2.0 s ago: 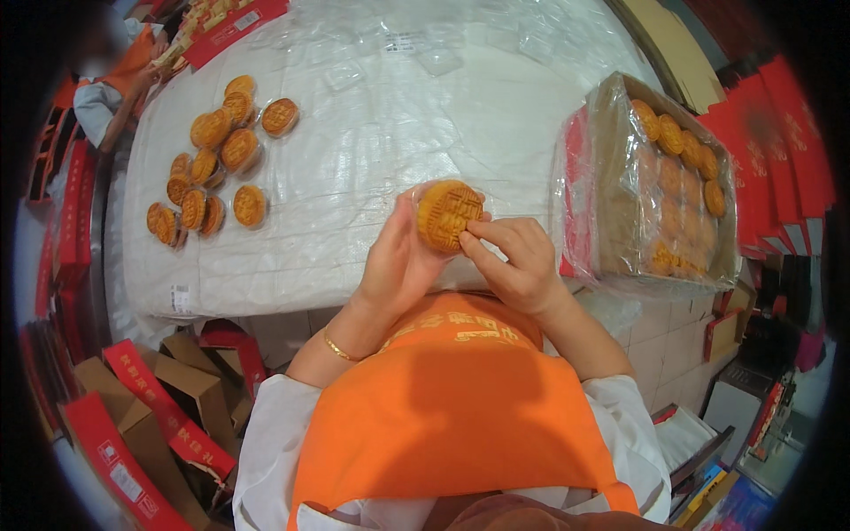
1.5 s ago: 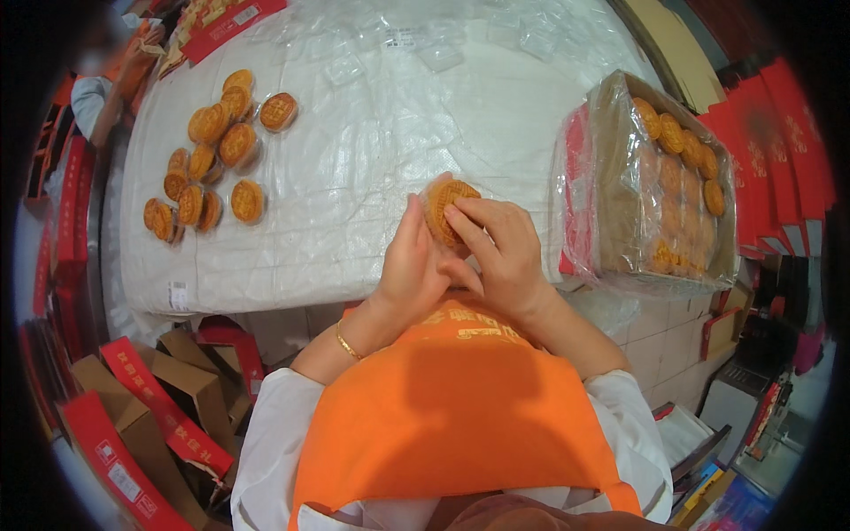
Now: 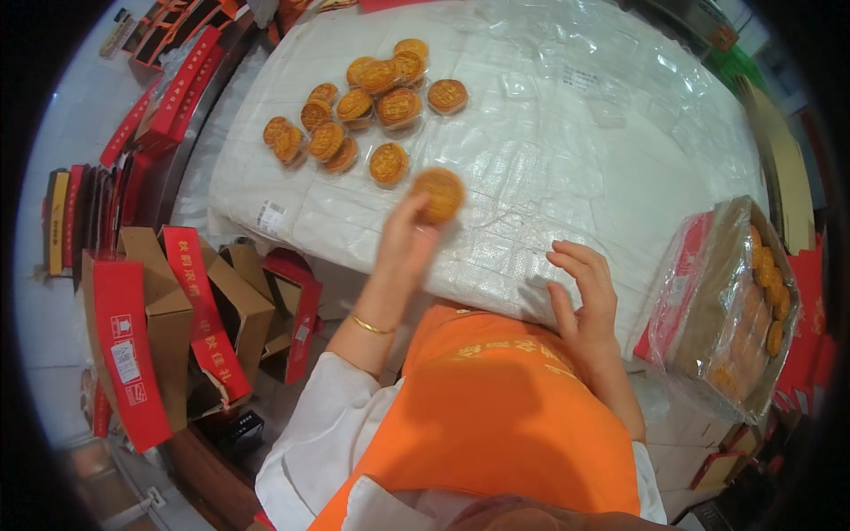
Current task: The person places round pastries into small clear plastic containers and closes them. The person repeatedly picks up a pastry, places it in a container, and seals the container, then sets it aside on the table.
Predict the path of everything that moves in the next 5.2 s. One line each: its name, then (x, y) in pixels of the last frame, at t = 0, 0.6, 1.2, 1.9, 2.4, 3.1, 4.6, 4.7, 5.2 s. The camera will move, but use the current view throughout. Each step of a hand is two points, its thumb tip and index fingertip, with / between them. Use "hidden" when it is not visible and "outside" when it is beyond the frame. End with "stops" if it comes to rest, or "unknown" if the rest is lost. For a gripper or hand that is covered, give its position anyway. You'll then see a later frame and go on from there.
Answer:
round golden pastry: (437, 195) (382, 155) (374, 131) (372, 116) (370, 90) hidden hidden hidden hidden
clear plastic container: (437, 200) (383, 161) hidden hidden hidden hidden hidden hidden hidden
stacked pastries in clear trays: (398, 108) (398, 108) (400, 99) (402, 90) (400, 65) (384, 52) (412, 38) stops
left hand: (421, 192)/(430, 179) (393, 158)/(364, 132) (403, 155)/(411, 112) (409, 121)/(403, 93) (400, 93)/(389, 71) (393, 74)/(378, 53) (503, 29)/(490, 16) (527, 53)/(515, 34) (590, 154)/(590, 130)
right hand: (554, 284)/(554, 259) (565, 299)/(562, 286) (558, 301)/(555, 287) (552, 301)/(548, 288) (557, 305)/(554, 293) (556, 301)/(555, 290) (591, 308)/(594, 290) (590, 305)/(594, 288) (590, 291)/(597, 276)

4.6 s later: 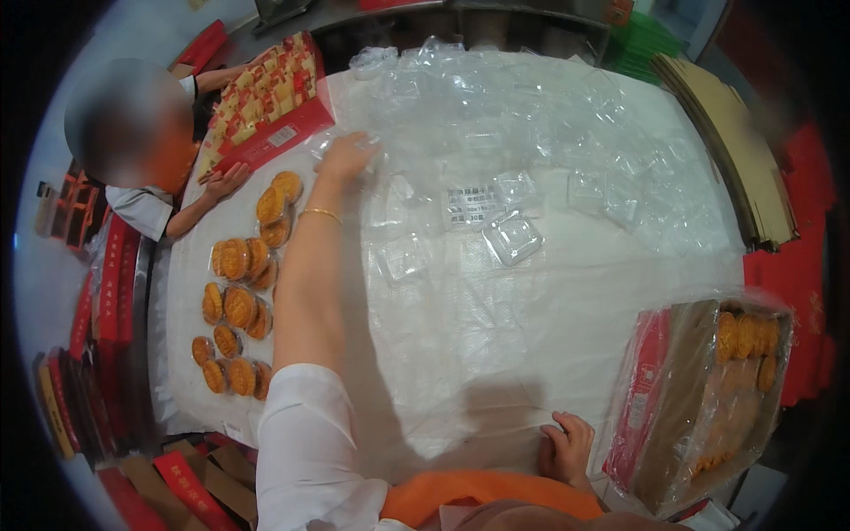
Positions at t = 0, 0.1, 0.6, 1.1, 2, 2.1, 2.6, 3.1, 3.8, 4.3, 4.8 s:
round golden pastry: (725, 335) (725, 335) (725, 335) (725, 335) (725, 335) (725, 335) (724, 320) (744, 325) (490, 502) (494, 515) (390, 402)
clear plastic container: hidden hidden (499, 364) (499, 364) (483, 411) (480, 434) (512, 439) (516, 429) (489, 462) (503, 481) (397, 390)
clear plastic container: hidden hidden (465, 232) (470, 290) stops
left hand: (380, 150)/(365, 132) (412, 174)/(396, 149) (508, 295)/(504, 259) (399, 361)/(376, 333) (486, 447)/(491, 431) (492, 458)/(512, 439) (510, 456)/(526, 442) (500, 431)/(524, 429) (473, 448)/(504, 443) (502, 477)/(515, 448) (386, 380)/(385, 357)
right hand: (548, 441)/(546, 430) (547, 439)/(546, 428) (542, 433)/(544, 422) (544, 427)/(545, 416) (496, 461)/(493, 450) (509, 478)/(516, 462) (709, 326)/(724, 288) (733, 324)/(755, 289) (491, 494)/(496, 479) (490, 502)/(504, 469) (487, 480)/(483, 460)

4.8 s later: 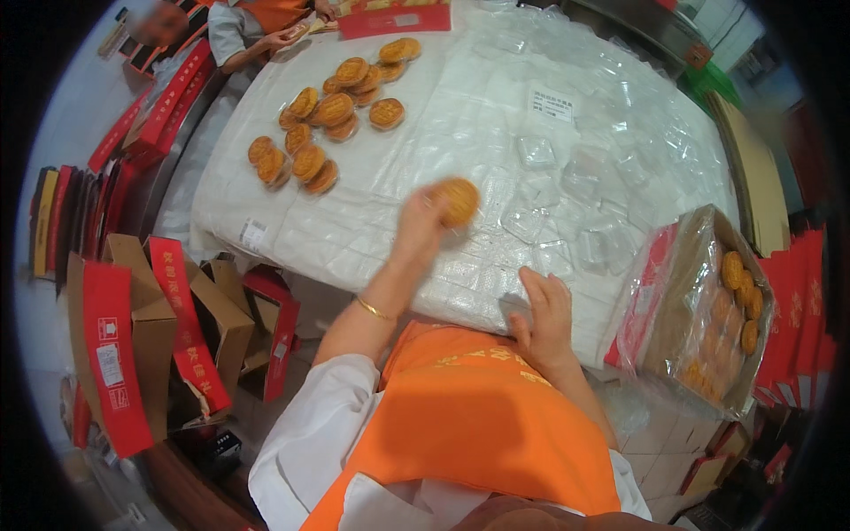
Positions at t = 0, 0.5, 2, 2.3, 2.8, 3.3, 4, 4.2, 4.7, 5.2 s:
round golden pastry: (456, 202) (369, 152) stops
round golden pastry: (732, 269) (732, 269) (732, 269) (732, 269) (732, 269) (735, 269) (544, 290) (540, 293) (523, 274) (422, 158)
clear plastic container: (456, 207) (369, 156) stops
clear plastic container: (552, 258) (552, 258) (552, 258) (559, 265) (545, 288) (544, 291) (538, 291) (535, 294) (521, 277) (421, 163)
left hand: (446, 198)/(448, 186) (362, 149)/(340, 145) (546, 226)/(550, 224) (554, 272)/(564, 236) (534, 243)/(560, 263) (525, 238)/(571, 274) (524, 237)/(575, 258) (521, 238)/(575, 266) (518, 249)/(545, 251) (412, 155)/(418, 152)
right hand: (514, 315)/(524, 275) (532, 319)/(532, 298) (560, 313)/(569, 296) (561, 296)/(566, 289) (667, 292)/(676, 279) (722, 264)/(744, 260) (518, 315)/(543, 272) (516, 327)/(536, 283) (535, 296)/(526, 267) (514, 286)/(505, 259)

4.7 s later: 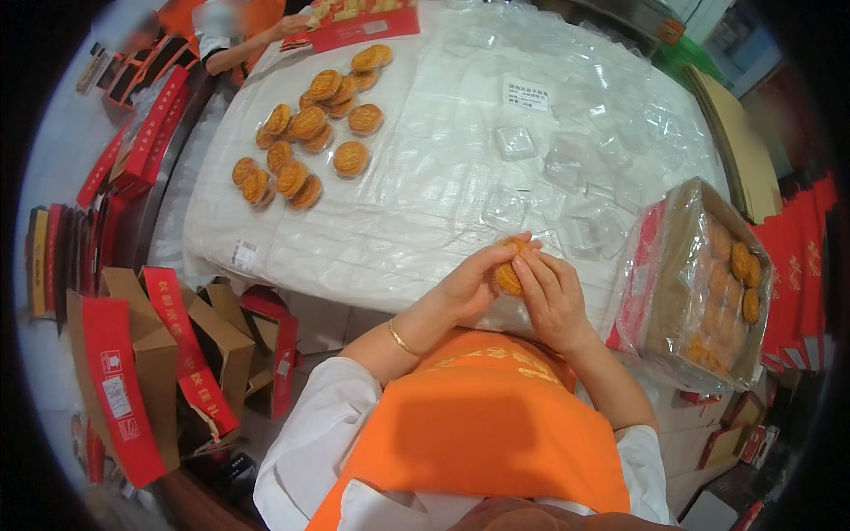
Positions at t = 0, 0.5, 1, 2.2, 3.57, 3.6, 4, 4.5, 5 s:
round golden pastry: (514, 268) (404, 162) (358, 117) (364, 113) stops
clear plastic container: (511, 271) (404, 168) (359, 121) (366, 118) stops
clear plastic container: (505, 210) (505, 210) (505, 210) (525, 205) (525, 269) (525, 269) (481, 233) (519, 258) (536, 275)
left hand: (507, 244)/(535, 243) (394, 160)/(401, 156) (351, 108)/(352, 113) (528, 229)/(533, 184) (553, 303)/(548, 224) (552, 301)/(549, 225) (500, 238)/(493, 194) (509, 239)/(536, 221) (529, 246)/(562, 247)
right hand: (528, 289)/(517, 260) (507, 281)/(495, 254) (529, 313)/(525, 298) (554, 292)/(566, 265) (545, 295)/(544, 297) (546, 294)/(545, 296) (603, 264)/(617, 247) (726, 253)/(747, 247) (723, 267)/(748, 244)

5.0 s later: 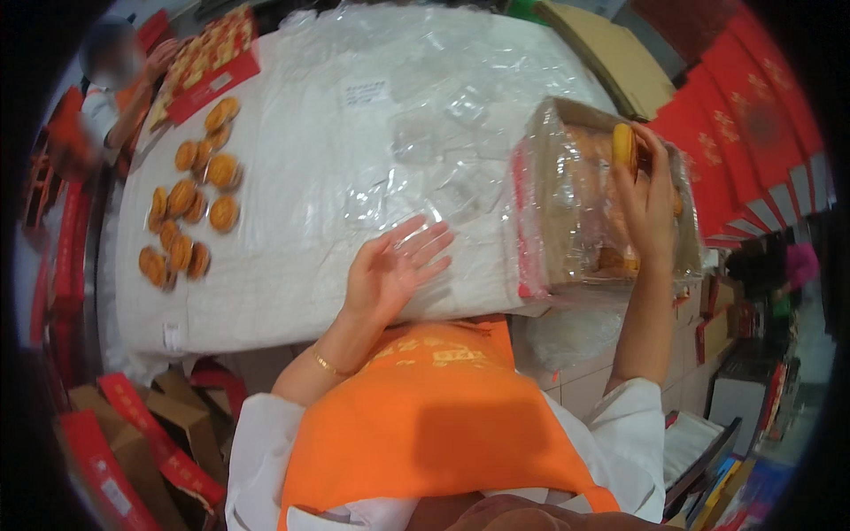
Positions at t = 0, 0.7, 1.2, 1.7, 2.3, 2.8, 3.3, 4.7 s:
round golden pastry: (224, 212) (224, 212) (224, 212) (224, 212) (224, 212) (243, 200) (239, 198) (241, 174)
round golden pastry: (623, 149) (404, 261) (394, 255) (337, 253) (207, 216) hidden hidden (217, 215)
clear plastic container: (226, 216) (226, 216) (226, 216) (226, 216) (226, 216) (245, 204) (241, 201) (242, 178)
clear plastic container: (409, 255) (402, 264) (389, 259) (335, 257) (209, 219) hidden hidden (219, 219)
clear plastic container: hidden (368, 204) (368, 204) (368, 204) (368, 204) (368, 204) (368, 204) (399, 246)
left hand: (383, 231)/(426, 219) (368, 224)/(425, 214) (388, 235)/(412, 219) (335, 239)/(343, 225) (217, 195)/(199, 197) (258, 202)/(228, 185) (256, 202)/(222, 184) (350, 206)/(409, 201)
right hand: (608, 168)/(629, 134) (409, 297)/(401, 256) (403, 292)/(395, 251) (376, 275)/(346, 254) (407, 290)/(389, 278) (415, 291)/(407, 279) (414, 291)/(408, 280) (436, 275)/(434, 245)

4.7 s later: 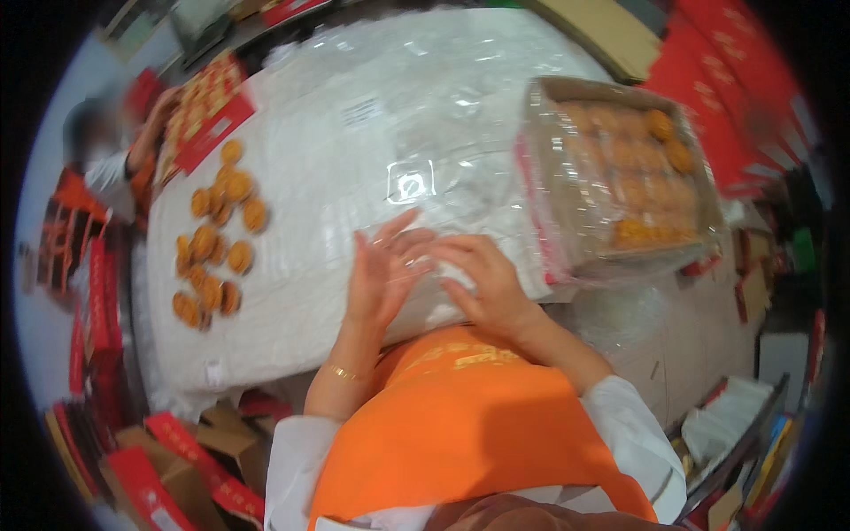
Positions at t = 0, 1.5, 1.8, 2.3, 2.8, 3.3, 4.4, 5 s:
round golden pastry: (679, 157) (444, 258) (428, 264) (319, 264) (229, 256) (223, 260) (225, 253) (225, 253)
clear plastic container: (405, 259) (438, 261) (419, 268) (324, 266) (237, 257) (229, 262) stops
clear plastic container: (459, 196) (459, 196) (459, 196) (459, 196) (459, 196) (459, 196) (458, 193) (451, 229)
left hand: (351, 231)/(410, 213) (402, 233)/(454, 222) (414, 245)/(449, 230) (334, 248)/(342, 232) (229, 248)/(212, 251) (260, 255)/(236, 241) (451, 176)/(447, 163) (417, 222)/(441, 192)
right hand: (446, 280)/(436, 252) (445, 295)/(447, 243) (436, 307)/(434, 256) (418, 291)/(394, 266) (447, 295)/(431, 286) (452, 294)/(437, 287) (463, 300)/(455, 287) (468, 213)/(459, 191)

